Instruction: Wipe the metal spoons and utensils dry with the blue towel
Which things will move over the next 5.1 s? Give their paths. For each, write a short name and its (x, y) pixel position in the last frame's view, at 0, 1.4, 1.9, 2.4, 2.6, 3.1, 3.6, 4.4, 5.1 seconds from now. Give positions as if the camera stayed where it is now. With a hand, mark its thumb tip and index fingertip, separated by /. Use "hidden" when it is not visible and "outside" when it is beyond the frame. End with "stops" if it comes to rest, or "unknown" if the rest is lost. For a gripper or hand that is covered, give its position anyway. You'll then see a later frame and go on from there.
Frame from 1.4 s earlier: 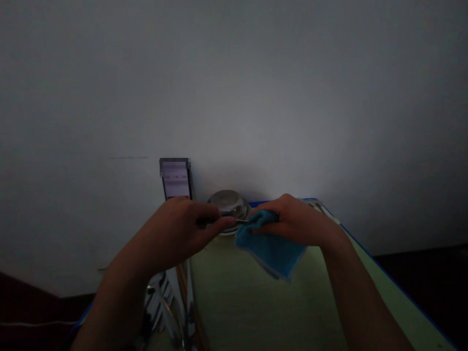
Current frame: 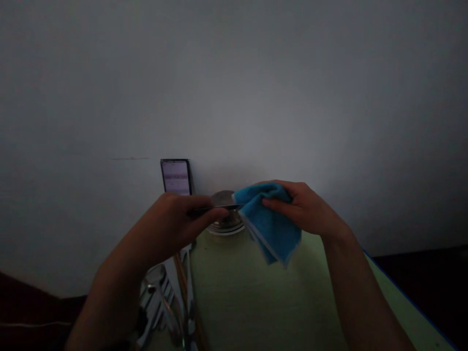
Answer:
blue towel: (271, 221) (281, 255) (286, 238) (288, 244) (291, 247) (289, 250) (279, 251) (267, 256) (274, 246)
metal spoon: (237, 207) (244, 228) (241, 214) (237, 238) (239, 241) (239, 238) (251, 234) (249, 235) (246, 224)
left hand: (224, 214)/(211, 226) (230, 229)/(221, 242) (206, 218)/(211, 219) (193, 267)/(195, 270) (196, 268)/(191, 272) (207, 253)/(201, 260) (235, 245)/(229, 248) (244, 247)/(231, 246) (214, 220)/(202, 231)
right hand: (265, 205)/(255, 198) (269, 239)/(255, 231) (275, 218)/(267, 217) (275, 230)/(264, 222) (277, 234)/(268, 228) (274, 242)/(269, 235) (265, 244)/(255, 240) (255, 246)/(246, 243) (261, 237)/(249, 227)

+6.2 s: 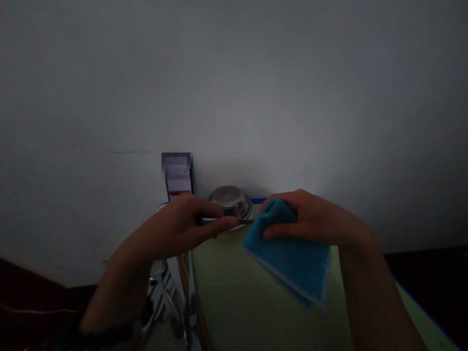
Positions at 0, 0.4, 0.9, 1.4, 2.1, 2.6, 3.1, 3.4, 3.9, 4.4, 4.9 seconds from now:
blue towel: (288, 250) (281, 238) (274, 235) (285, 242) (291, 237) (297, 241) (276, 219) (276, 224) (279, 235) (278, 237) (308, 263)
metal spoon: (245, 221) (243, 217) (241, 219) (249, 219) (243, 206) (246, 210) (241, 207) (239, 206) (239, 207) (245, 209) (238, 209)
left hand: (234, 225)/(216, 239) (237, 223)/(218, 237) (236, 225)/(218, 239) (239, 221)/(218, 235) (220, 211)/(223, 200) (222, 208)/(226, 203) (218, 208)/(218, 208) (215, 202)/(214, 206) (211, 199)/(206, 210) (225, 199)/(219, 210) (213, 198)/(204, 215)
right hand: (266, 235)/(263, 224) (267, 229)/(258, 213) (266, 220)/(265, 214) (266, 223)/(266, 224) (271, 214)/(276, 216) (274, 222)/(274, 217) (279, 201)/(278, 215) (275, 212)/(261, 207) (272, 224)/(270, 220) (264, 226)/(267, 221) (276, 233)/(272, 222)

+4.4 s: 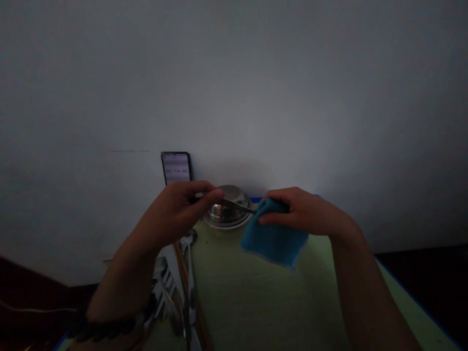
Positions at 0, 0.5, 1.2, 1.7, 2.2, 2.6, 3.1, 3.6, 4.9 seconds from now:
blue towel: (275, 234) (304, 258) (287, 241) (285, 241) (283, 243) (276, 246) (272, 227) (275, 233) (286, 237)
metal spoon: (243, 207) (237, 207) (243, 214) (245, 220) (245, 222) (246, 223) (244, 214) (244, 216) (249, 220)
left hand: (223, 197)/(217, 208) (211, 196)/(203, 213) (218, 220)/(218, 229) (221, 224)/(222, 231) unknown
right hand: (261, 223)/(265, 219) (273, 230)/(270, 219) (275, 226)/(274, 220) (273, 234)/(271, 226) (271, 240)/(269, 231) (264, 239)/(256, 225) (268, 225)/(269, 214) (267, 222)/(266, 217) (270, 232)/(271, 234)

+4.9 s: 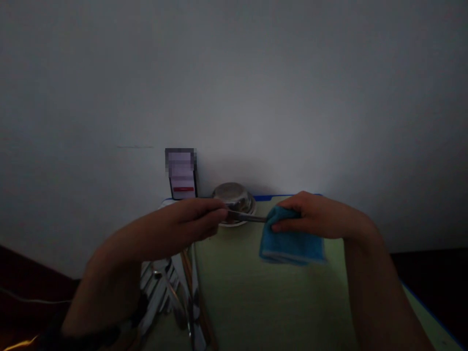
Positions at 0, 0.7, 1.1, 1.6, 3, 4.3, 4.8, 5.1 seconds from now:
blue towel: (291, 237) (292, 245) (284, 252) (282, 240) (281, 217) (287, 234) stops
metal spoon: (253, 218) (256, 228) (262, 228) (242, 216) (240, 206) (250, 222) stops
left hand: (227, 220)/(230, 226) (237, 235)/(231, 243) (257, 239)/(243, 257) (203, 206)/(197, 223) (230, 214)/(217, 234) (246, 229)/(232, 247) (251, 230)/(238, 248) (250, 228)/(239, 245)
right hand: (274, 231)/(275, 233) (273, 239)/(278, 240) (261, 241)/(265, 243) (269, 235)/(271, 232) (270, 210)/(272, 203) (270, 225)/(270, 221) (267, 227)/(271, 223) (269, 235)/(264, 220)

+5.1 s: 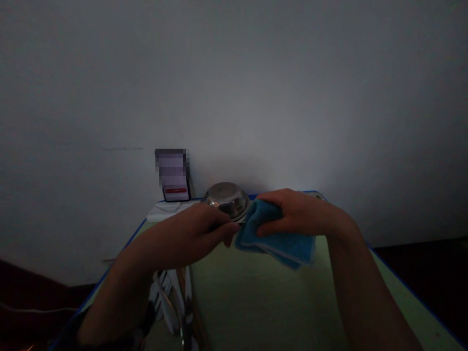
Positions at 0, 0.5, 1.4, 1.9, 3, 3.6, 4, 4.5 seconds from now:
metal spoon: (241, 223) (242, 220) (236, 219) (239, 222) (239, 221) (239, 222) (239, 219) (235, 213)
left hand: (239, 228)/(230, 246) (233, 224)/(224, 243) (225, 224)/(217, 244) (229, 226)/(221, 247) (231, 224)/(223, 246) (230, 225)/(222, 246) (231, 224)/(223, 244) (228, 218)/(220, 239)
right hand: (259, 234)/(254, 220) (261, 213)/(251, 211) (265, 207)/(254, 213) (260, 212)/(254, 210) (262, 228)/(257, 220) (265, 228)/(259, 224) (268, 224)/(258, 222) (257, 204)/(263, 211)

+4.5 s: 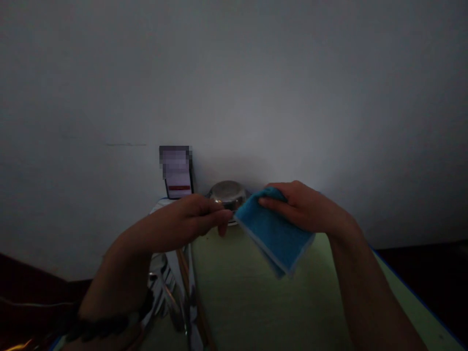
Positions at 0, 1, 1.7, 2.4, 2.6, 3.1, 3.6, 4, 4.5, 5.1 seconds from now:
blue towel: (275, 229) (286, 240) (280, 248) (283, 239) (281, 241) (267, 236) (266, 236) (271, 231) (275, 230) (277, 236)
metal spoon: (238, 212) (247, 213) (252, 224) (264, 210) (264, 215) (260, 216) (256, 209) (242, 207) (246, 206) (243, 219)
left hand: (232, 217)/(223, 237) (223, 192)/(208, 222) (256, 205)/(238, 235) (227, 209)/(230, 202) (223, 210)/(228, 201) (243, 218)/(242, 214) (248, 211)/(233, 228) (217, 203)/(207, 221) (221, 198)/(213, 210) (237, 226)/(228, 237)
right hand: (260, 204)/(265, 211) (268, 222)/(262, 221) (258, 235)/(253, 233) (262, 220)/(260, 224) (262, 225)/(260, 225) (256, 223)/(247, 220) (252, 220)/(248, 221) (259, 215)/(259, 217) (263, 224)/(259, 217) (260, 221)/(255, 218)

